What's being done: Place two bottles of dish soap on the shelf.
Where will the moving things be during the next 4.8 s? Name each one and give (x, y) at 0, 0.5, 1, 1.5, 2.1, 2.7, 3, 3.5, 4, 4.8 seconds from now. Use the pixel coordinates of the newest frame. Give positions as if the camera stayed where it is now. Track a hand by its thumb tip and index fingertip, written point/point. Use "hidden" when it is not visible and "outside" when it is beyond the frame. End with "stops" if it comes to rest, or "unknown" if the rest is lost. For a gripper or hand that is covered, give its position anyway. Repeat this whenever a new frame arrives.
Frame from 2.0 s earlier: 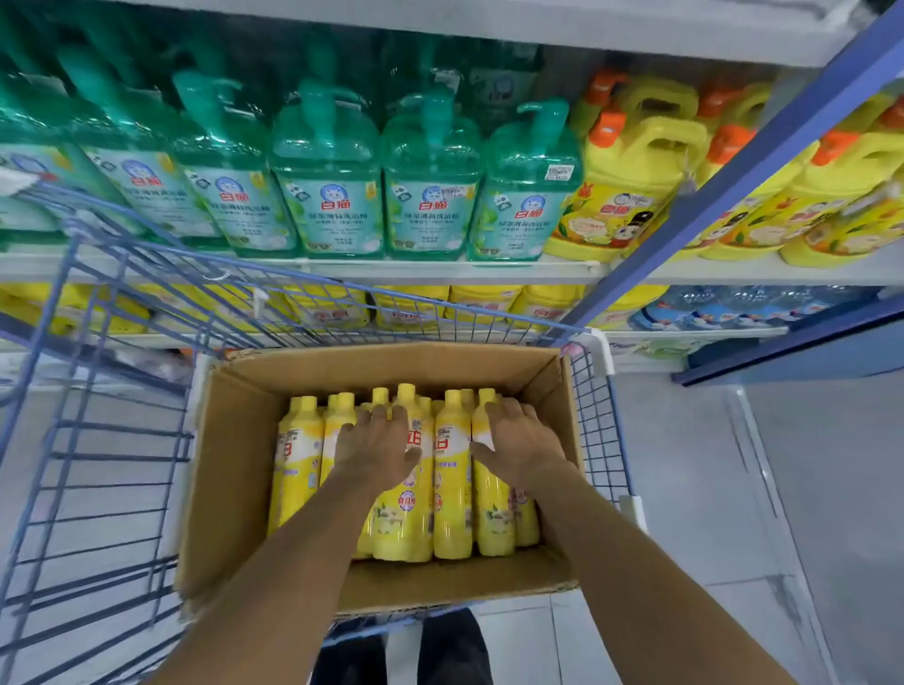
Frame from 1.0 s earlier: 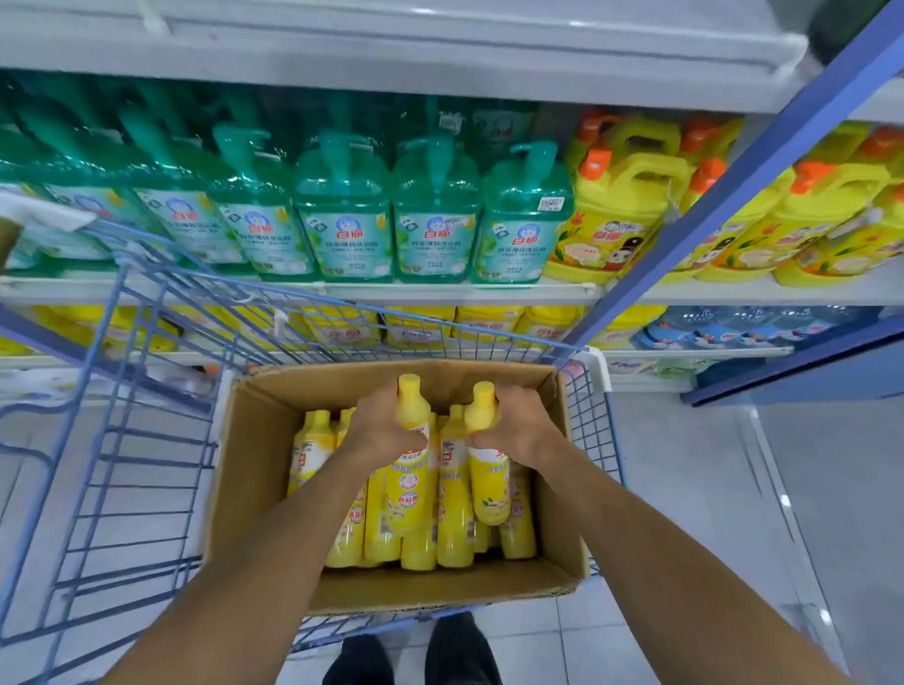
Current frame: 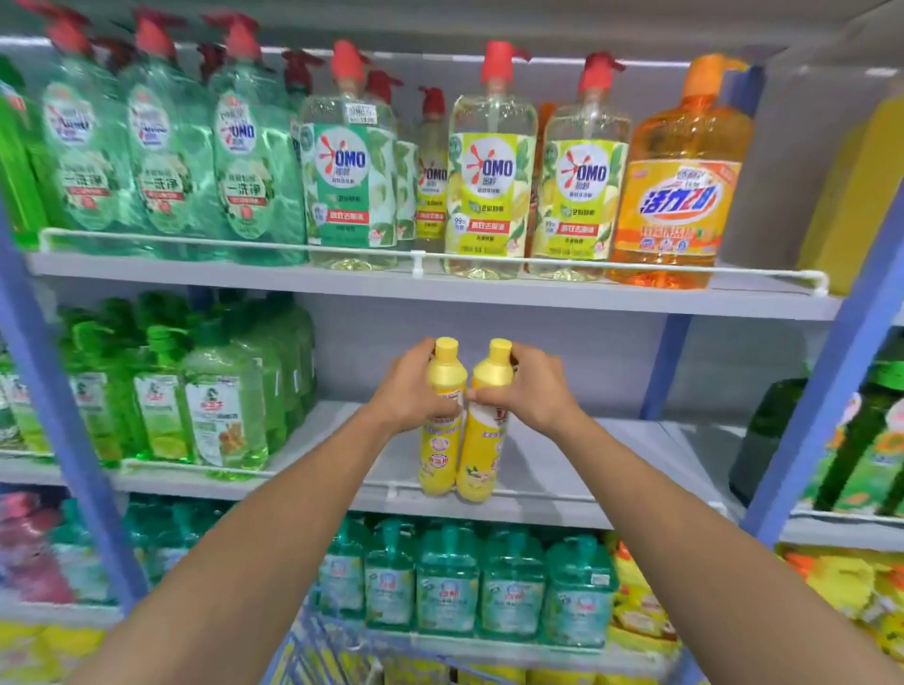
yellow dish soap bottle: (442, 421) (421, 415) (426, 413) (423, 413) (426, 386) (427, 361) stops
yellow dish soap bottle: (484, 424) (456, 413) (461, 412) (460, 412) (458, 384) (455, 362) stops
left hand: (458, 408)/(442, 370) (438, 403)/(425, 365) (433, 452)/(421, 414) (432, 449)/(421, 419) (435, 418)/(418, 401) (437, 406)/(421, 394) (434, 409)/(422, 394) (436, 408)/(420, 392) (428, 440)/(412, 420) (429, 660)/(409, 579)
right hand: (466, 394)/(498, 375) (434, 385)/(459, 366) (448, 441)/(465, 411) (435, 455)/(464, 434) (437, 426)/(462, 413) (439, 403)/(456, 397) (440, 404)/(455, 396) (439, 404)/(456, 394) (452, 427)/(468, 396) (462, 637)/(488, 561)

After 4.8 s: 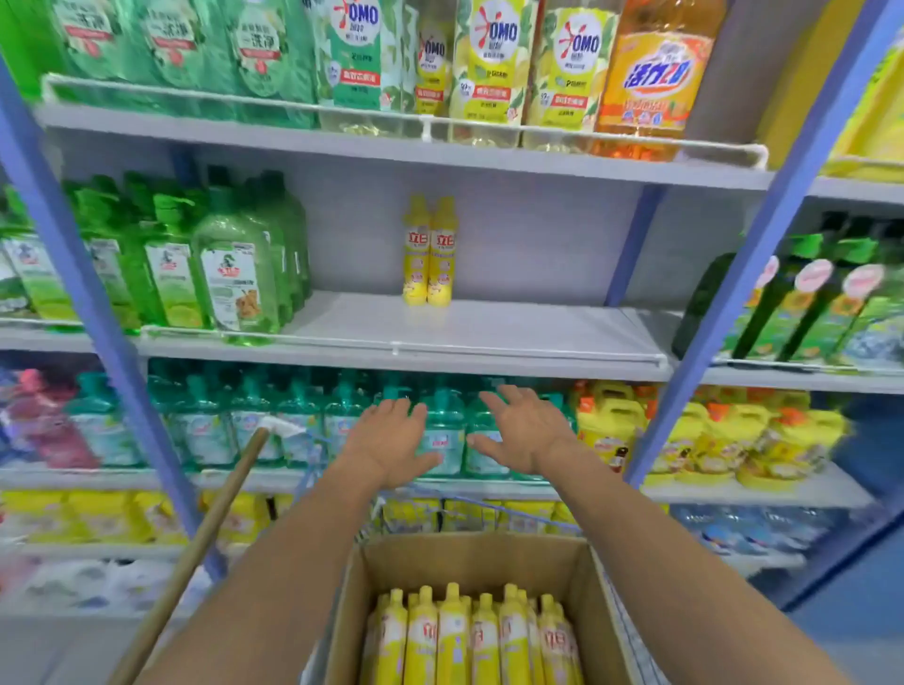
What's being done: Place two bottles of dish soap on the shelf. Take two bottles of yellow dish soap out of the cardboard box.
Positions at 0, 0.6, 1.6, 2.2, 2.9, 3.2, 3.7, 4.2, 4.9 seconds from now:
yellow dish soap bottle: (452, 638) (452, 638) (457, 662) (468, 664) (464, 525) (451, 403) (443, 264) (424, 263) (418, 269)
yellow dish soap bottle: (514, 641) (514, 641) (516, 653) (512, 653) (499, 518) (487, 395) (478, 273) (455, 265) (450, 268)
left hand: (443, 453)/(421, 407) (464, 598)/(441, 561) (468, 626)/(450, 591) (492, 633)/(478, 628) (473, 515)/(466, 488) (457, 399)/(452, 369) (448, 251)/(439, 227) (434, 258)/(425, 237) (434, 280)/(411, 262)
right hand: (468, 435)/(486, 391) (485, 578)/(501, 549) (502, 621)/(520, 604) (488, 628)/(506, 611) (482, 510)/(507, 502) (473, 392)/(486, 376) (465, 262)/(469, 238) (443, 260)/(454, 237) (448, 267)/(460, 252)

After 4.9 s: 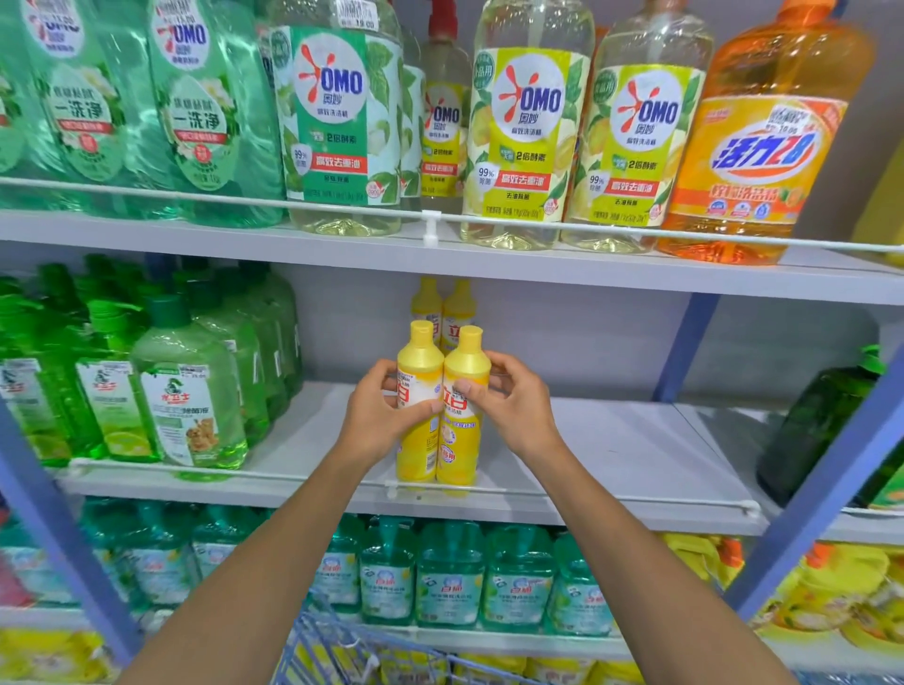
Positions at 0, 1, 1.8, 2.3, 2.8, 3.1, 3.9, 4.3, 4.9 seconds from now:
yellow dish soap bottle: (418, 404) (419, 401) (416, 369) (421, 356) stops
yellow dish soap bottle: (462, 410) (463, 405) (455, 374) (457, 360) stops
left hand: (442, 404)/(413, 374) (434, 445)/(411, 410) (434, 405)/(406, 389) (433, 397)/(411, 376) (432, 392)/(410, 376) (432, 391)/(411, 378) (430, 443)/(407, 414) (439, 542)/(413, 475) outside
right hand: (460, 387)/(476, 361) (446, 427)/(472, 393) (437, 415)/(460, 397) (437, 396)/(466, 385) (436, 398)/(463, 386) (437, 396)/(463, 384) (443, 432)/(460, 409) (455, 527)/(480, 460) outside

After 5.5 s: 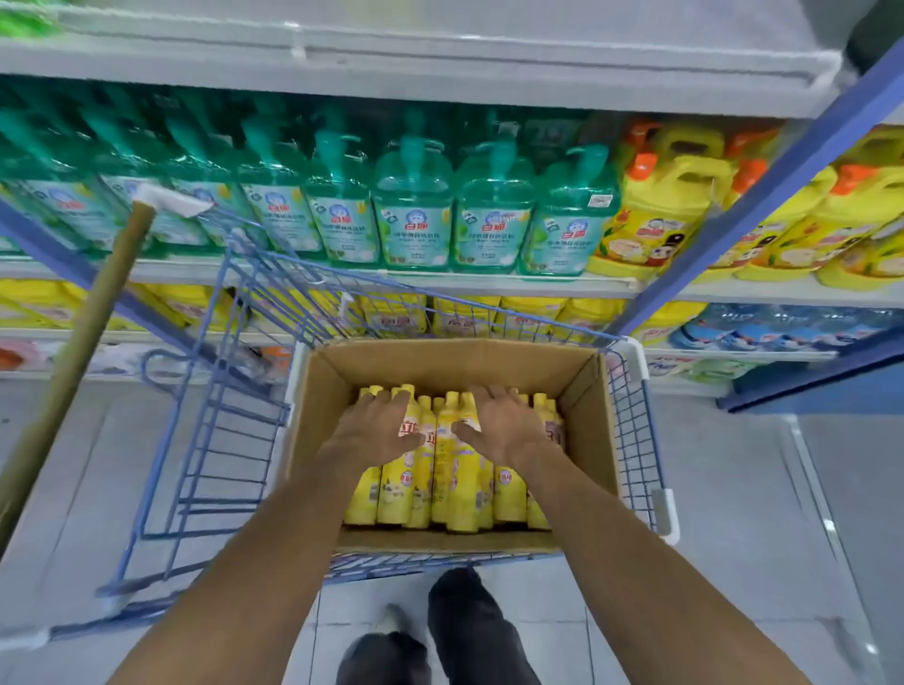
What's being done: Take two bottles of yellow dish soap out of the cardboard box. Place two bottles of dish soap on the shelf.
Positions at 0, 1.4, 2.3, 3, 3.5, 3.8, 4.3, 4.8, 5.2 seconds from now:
yellow dish soap bottle: (398, 463) (412, 471) (415, 385) (305, 78) outside outside outside outside outside
yellow dish soap bottle: (465, 468) (467, 468) (455, 382) (392, 60) outside outside outside outside outside
left hand: (425, 435)/(403, 397) (439, 433)/(418, 414) (433, 368)/(426, 335) (344, 23)/outside outside outside outside outside outside
right hand: (455, 423)/(477, 385) (453, 437)/(483, 412) (445, 369)/(465, 344) (393, 54)/outside outside outside outside outside outside

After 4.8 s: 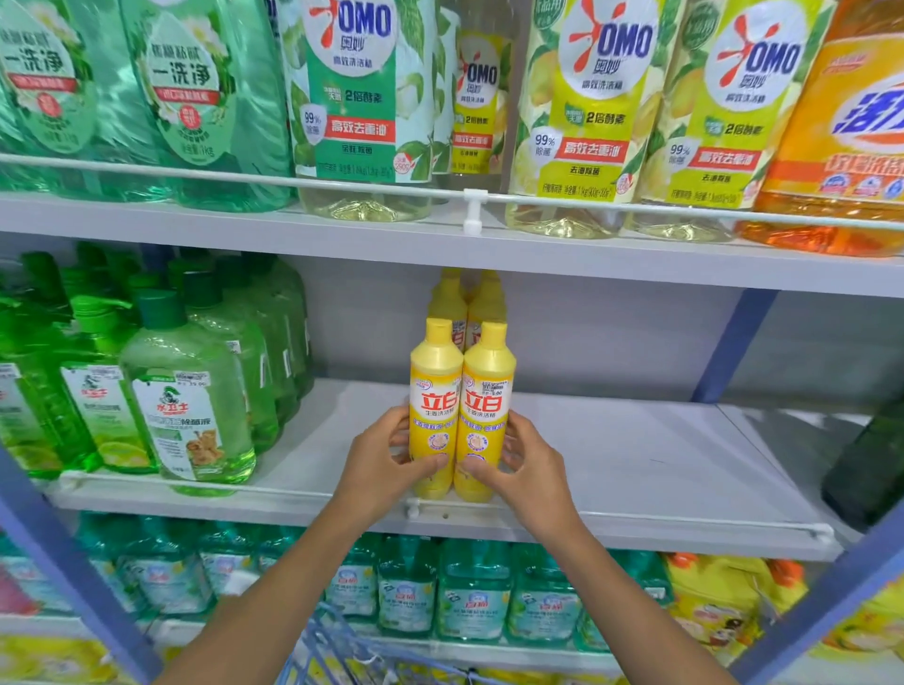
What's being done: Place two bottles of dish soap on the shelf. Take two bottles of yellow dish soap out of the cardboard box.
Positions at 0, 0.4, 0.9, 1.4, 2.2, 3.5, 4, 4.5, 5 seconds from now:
yellow dish soap bottle: (434, 410) (436, 402) (441, 382) (444, 378) (430, 365) (438, 314) stops
yellow dish soap bottle: (483, 414) (484, 406) (486, 384) (488, 379) (473, 366) (477, 316) stops
left hand: (447, 460)/(429, 413) (449, 461)/(436, 425) (456, 428)/(432, 405) (457, 421)/(432, 399) (456, 433)/(433, 400) outside outside outside outside
right hand: (465, 464)/(489, 415) (463, 465)/(485, 432) (466, 429)/(485, 404) (470, 427)/(488, 402) (477, 433)/(487, 407) outside outside outside outside

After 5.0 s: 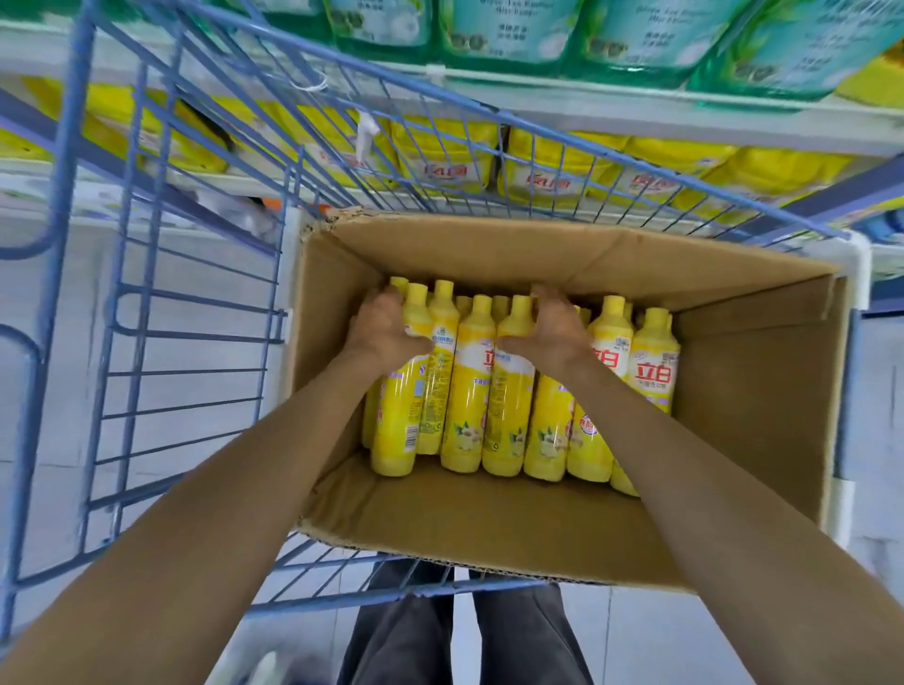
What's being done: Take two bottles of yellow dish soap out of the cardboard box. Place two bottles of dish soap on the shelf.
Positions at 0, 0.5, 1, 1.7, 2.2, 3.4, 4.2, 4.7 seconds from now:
yellow dish soap bottle: (403, 384) (412, 366) hidden hidden hidden hidden hidden hidden
left hand: (435, 348)/(410, 314) (450, 356)/(420, 294) unknown
right hand: (497, 344)/(533, 294) (502, 356)/(534, 314) unknown

